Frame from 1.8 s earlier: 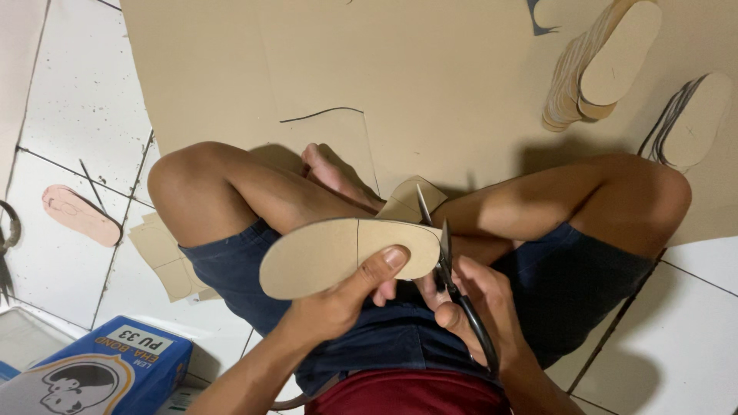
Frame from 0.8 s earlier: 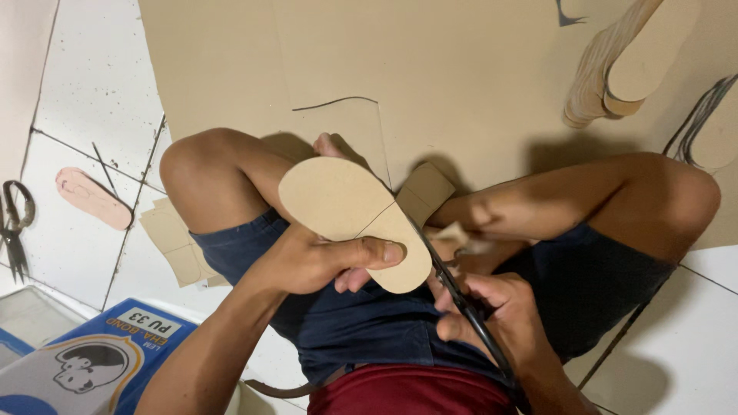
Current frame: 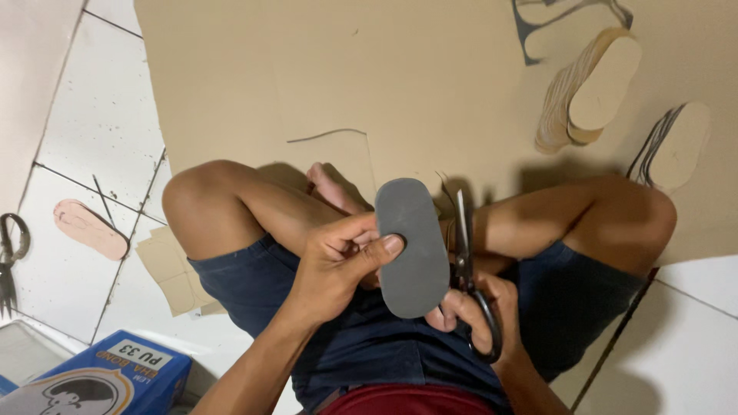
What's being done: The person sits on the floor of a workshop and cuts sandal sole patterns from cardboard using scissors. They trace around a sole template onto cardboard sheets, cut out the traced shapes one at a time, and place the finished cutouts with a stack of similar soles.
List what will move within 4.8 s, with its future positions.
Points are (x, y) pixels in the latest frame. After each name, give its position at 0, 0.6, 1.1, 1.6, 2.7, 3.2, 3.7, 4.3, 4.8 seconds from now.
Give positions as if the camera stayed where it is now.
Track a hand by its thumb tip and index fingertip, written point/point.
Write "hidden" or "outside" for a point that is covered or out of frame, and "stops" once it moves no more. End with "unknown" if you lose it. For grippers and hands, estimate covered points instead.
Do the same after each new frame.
black-handled scissors: (465, 271) (463, 300) (499, 237) (456, 282) (478, 258) (541, 250) outside (561, 241) (480, 270)
tan sole cutout with gray back: (412, 248) (416, 257) (401, 229) (367, 221) (419, 250) (473, 240) outside (683, 150) (683, 150)
cardboard piece with one traced sole: (447, 213) (447, 213) (447, 213) (447, 213) (447, 213) (442, 231) (439, 239) (446, 173) (421, 271)
left hand: (394, 243)/(411, 227) (399, 247)/(414, 229) (386, 233)/(397, 211) (381, 248)/(413, 248) (406, 250)/(421, 229) (474, 248)/(489, 225) (423, 211)/(416, 177) (439, 226)/(446, 223) (400, 218)/(409, 194)
right hand: (445, 287)/(443, 294) (433, 294)/(438, 295) (476, 247)/(468, 257) (460, 337)/(441, 298) (462, 270)/(455, 280) (547, 271)/(520, 282) outside (525, 256)/(525, 236) (463, 296)/(445, 286)

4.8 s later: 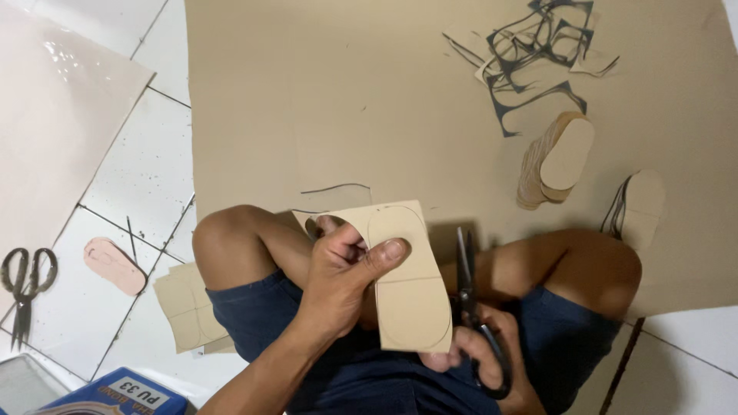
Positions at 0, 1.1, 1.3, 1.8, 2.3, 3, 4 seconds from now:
black-handled scissors: (468, 305) (446, 332) (444, 329) (442, 331) (444, 323) stops
cardboard piece with one traced sole: (407, 278) (407, 323) (397, 322) (384, 318) (362, 286) (363, 274) (373, 257)
left hand: (394, 248)/(403, 231) (411, 285)/(420, 287) (409, 286)/(413, 300) (412, 293)/(406, 304) (386, 229)/(390, 265) (395, 278)/(403, 268) (402, 281)/(401, 277)
right hand: (453, 329)/(438, 322) (430, 344)/(429, 324) (428, 344)/(427, 329) (423, 351)/(425, 332) (426, 353)/(423, 335) (433, 340)/(416, 322) (440, 351)/(433, 335)

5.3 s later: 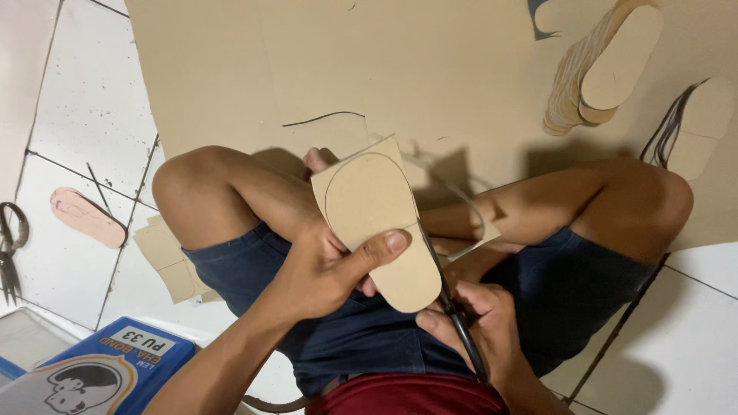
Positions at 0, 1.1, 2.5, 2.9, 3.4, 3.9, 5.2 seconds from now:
black-handled scissors: (446, 300) (458, 305) (445, 289) (444, 274) (442, 278) (444, 285) (445, 300)
cardboard piece with one traced sole: (382, 231) (409, 281) (373, 308) (354, 255) (342, 250) (342, 248) (345, 242)
left hand: (400, 238)/(409, 245) (397, 251)/(415, 258) (383, 270)/(403, 263) (390, 243)/(404, 231) (376, 237)/(389, 220) (381, 246)/(388, 228) (371, 266)/(371, 266)
right hand: (423, 317)/(428, 306) (440, 320)/(437, 305) (429, 319)/(428, 305) (425, 309)/(423, 285) (434, 321)/(420, 290) (439, 326)/(425, 298) (428, 341)/(440, 320)

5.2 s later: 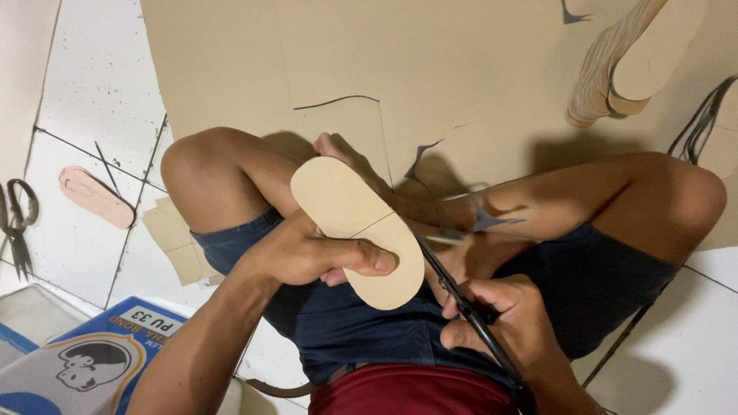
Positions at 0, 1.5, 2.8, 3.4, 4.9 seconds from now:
black-handled scissors: (457, 295) (534, 235) (539, 226) (542, 212) outside
cardboard piece with one traced sole: (357, 233) (495, 237) (469, 206) (477, 170) outside
thin gray and tan offcut scraps: (422, 165) (422, 165) (422, 165) (422, 165) (463, 158)
left hand: (384, 259)/(383, 258) (508, 223)/(522, 197) (478, 224)/(488, 208) (485, 170)/(499, 156) (477, 229)/(480, 184)
right hand: (438, 336)/(450, 314) (508, 261)/(486, 271) (523, 243)/(506, 266) (498, 218)/(500, 208) outside/(727, 221)

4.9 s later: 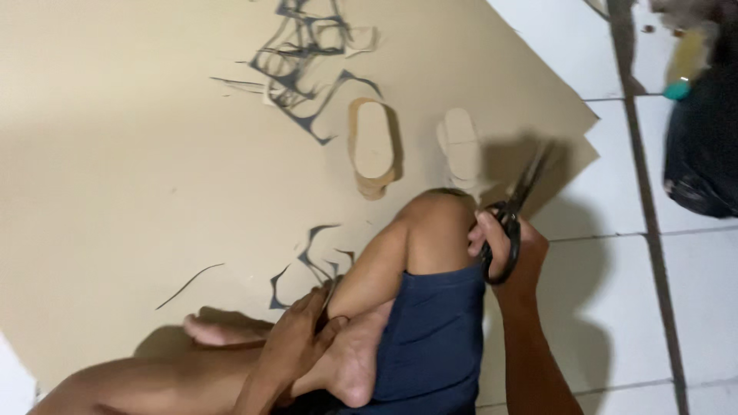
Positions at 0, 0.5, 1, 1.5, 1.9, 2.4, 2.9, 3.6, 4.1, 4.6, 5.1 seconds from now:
black-handled scissors: (511, 210) (411, 267) (348, 283) (280, 322) (271, 373) (309, 351) (306, 357) (308, 366) (322, 370) (329, 379) (330, 369)
cardboard sheet with two traced soles: outside outside outside outside outside outside (198, 311) (203, 324) (217, 336) (243, 352) (252, 361)
thin gray and tan offcut scraps: (311, 267) (166, 37) (179, 74) hidden hidden hidden hidden hidden hidden hidden hidden
left hand: (343, 319)/(329, 281) (225, 123)/(133, 66) (251, 368)/(238, 339) outside outside outside (217, 365)/(245, 351) (213, 375)/(242, 380) (203, 373)/(237, 390) (226, 391)/(260, 414) (228, 381)/(256, 395)
right hand: (483, 217)/(479, 219) (385, 276)/(399, 250) (340, 305)/(335, 289) (283, 351)/(286, 347) (273, 396)/(283, 390) (312, 362)/(320, 369) (305, 404)/(301, 346) (302, 407)/(301, 365) (311, 405)/(320, 390) (311, 399)/(312, 382) (328, 401)/(330, 391)

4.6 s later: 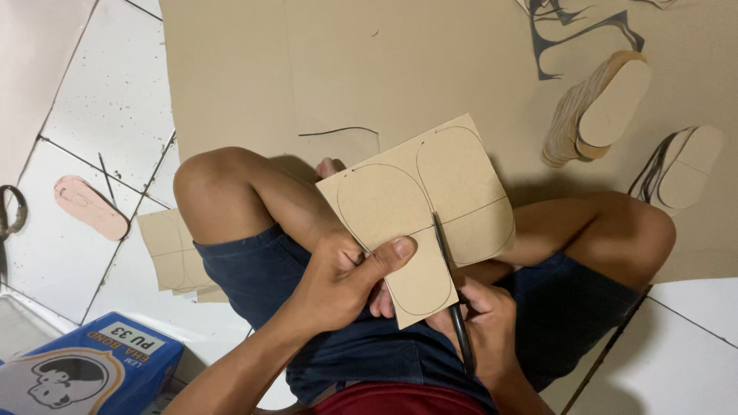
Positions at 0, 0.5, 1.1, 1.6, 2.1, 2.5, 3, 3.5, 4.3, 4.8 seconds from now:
cardboard sheet with two traced soles: (422, 219) (420, 233) (425, 245) (418, 276) (404, 291) (386, 303) (371, 273) (367, 276) (360, 273) (360, 247)
left hand: (406, 242)/(410, 282) (405, 234)/(409, 263) (393, 225)/(412, 231) (409, 242)/(420, 258) (414, 249)/(421, 263) (413, 259)/(422, 268) (386, 184)/(402, 220) (409, 264)/(430, 261) (405, 271)/(414, 277) (402, 266)/(407, 246)
right hand: (427, 299)/(430, 286) (436, 311)/(435, 304) (429, 297)/(429, 286) (434, 300)/(431, 283) (432, 304)/(429, 291) (432, 313)/(433, 300) (437, 324)/(437, 300) (436, 323)/(426, 286) (444, 337)/(437, 311) (442, 342)/(438, 319)

